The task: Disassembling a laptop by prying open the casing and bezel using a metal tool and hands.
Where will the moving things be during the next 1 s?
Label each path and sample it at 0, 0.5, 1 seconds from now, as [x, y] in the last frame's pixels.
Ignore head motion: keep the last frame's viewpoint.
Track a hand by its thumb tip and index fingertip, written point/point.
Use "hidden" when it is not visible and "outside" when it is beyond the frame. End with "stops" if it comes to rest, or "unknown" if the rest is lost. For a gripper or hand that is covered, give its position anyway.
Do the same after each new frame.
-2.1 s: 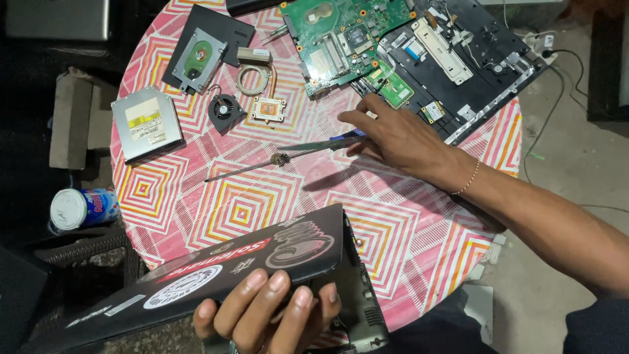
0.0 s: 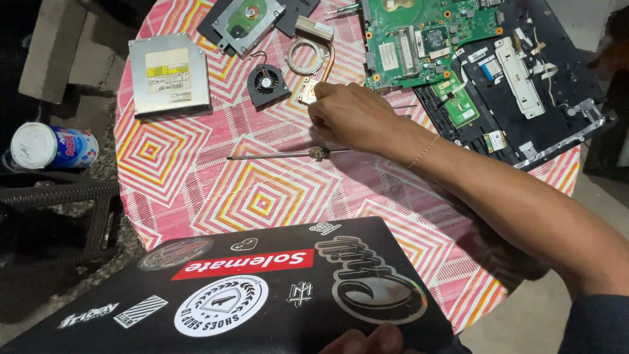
right hand: [323, 128]/[324, 128] [325, 147]/[326, 144] [409, 160]/[414, 149]

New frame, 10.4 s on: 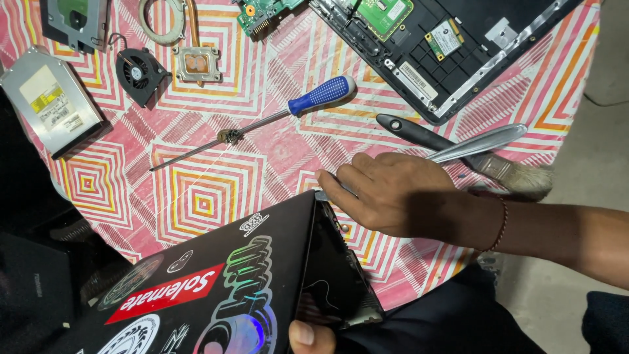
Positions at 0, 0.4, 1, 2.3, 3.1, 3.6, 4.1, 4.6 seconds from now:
black laptop with sticker-covered lid: hidden hidden [183, 346] outside outside outside outside outside
metal table knife: [428, 160] [441, 245] [430, 296] [424, 301] [421, 311] [448, 334] [428, 291] [457, 351]
right hand: [344, 189]/[323, 177] [388, 314]/[355, 302] outside outside outside outside outside outside

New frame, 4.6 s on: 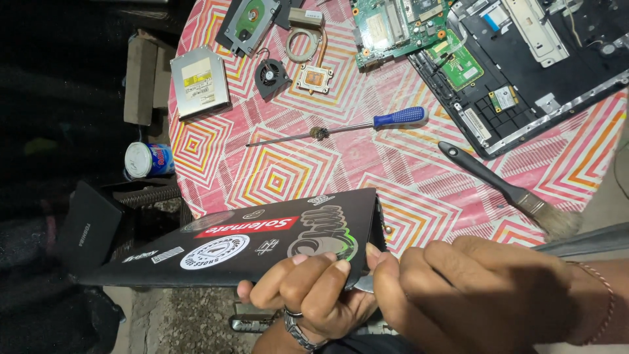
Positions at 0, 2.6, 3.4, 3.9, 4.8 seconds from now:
black laptop with sticker-covered lid: [255, 246] [282, 217] [214, 281] [211, 281] [214, 274]
metal table knife: [491, 264] [462, 211] stops
left hand: [358, 281]/[341, 270] [334, 262]/[315, 235] [286, 239]/[284, 223] [282, 254]/[289, 240] [287, 228]/[287, 226]
right hand: [378, 264]/[395, 265] [381, 197]/[382, 184] [341, 199]/[364, 205] [341, 222]/[360, 210] [348, 212]/[365, 206]

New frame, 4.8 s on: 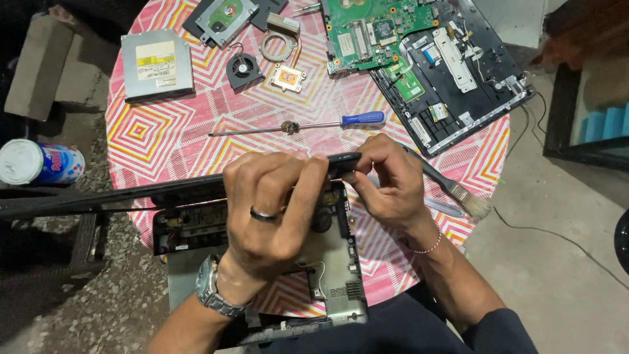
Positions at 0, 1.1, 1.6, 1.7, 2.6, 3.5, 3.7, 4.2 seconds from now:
black laptop with sticker-covered lid: [216, 226] [209, 210] [206, 212] stops
left hand: [314, 165]/[319, 159] [322, 121]/[304, 111] [321, 118]/[303, 109] [320, 118]/[304, 112] [315, 117]/[299, 114] [310, 124]/[304, 89] [314, 123]/[304, 101] [314, 129]/[303, 106]
right hand: [347, 172]/[361, 168] [341, 118]/[338, 108] [340, 109]/[338, 101] [339, 109]/[339, 103] [343, 112]/[342, 104] [334, 128]/[347, 115] [336, 128]/[346, 128] [345, 137]/[346, 127]

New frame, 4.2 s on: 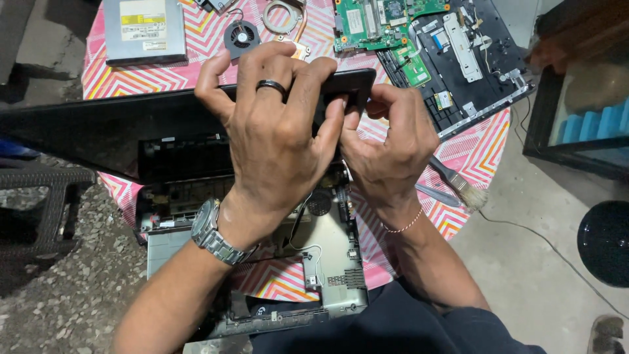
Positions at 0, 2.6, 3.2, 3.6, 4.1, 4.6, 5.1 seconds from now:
black laptop with sticker-covered lid: [211, 185] [305, 175] [287, 178] [317, 167] [344, 159] [313, 164] [213, 214]
right hand: [364, 111]/[370, 98] [361, 151]/[360, 155] [356, 161]/[360, 148] [396, 159]/[377, 147] [413, 162]/[383, 158] [400, 179]/[385, 160] [325, 191]/[328, 160]

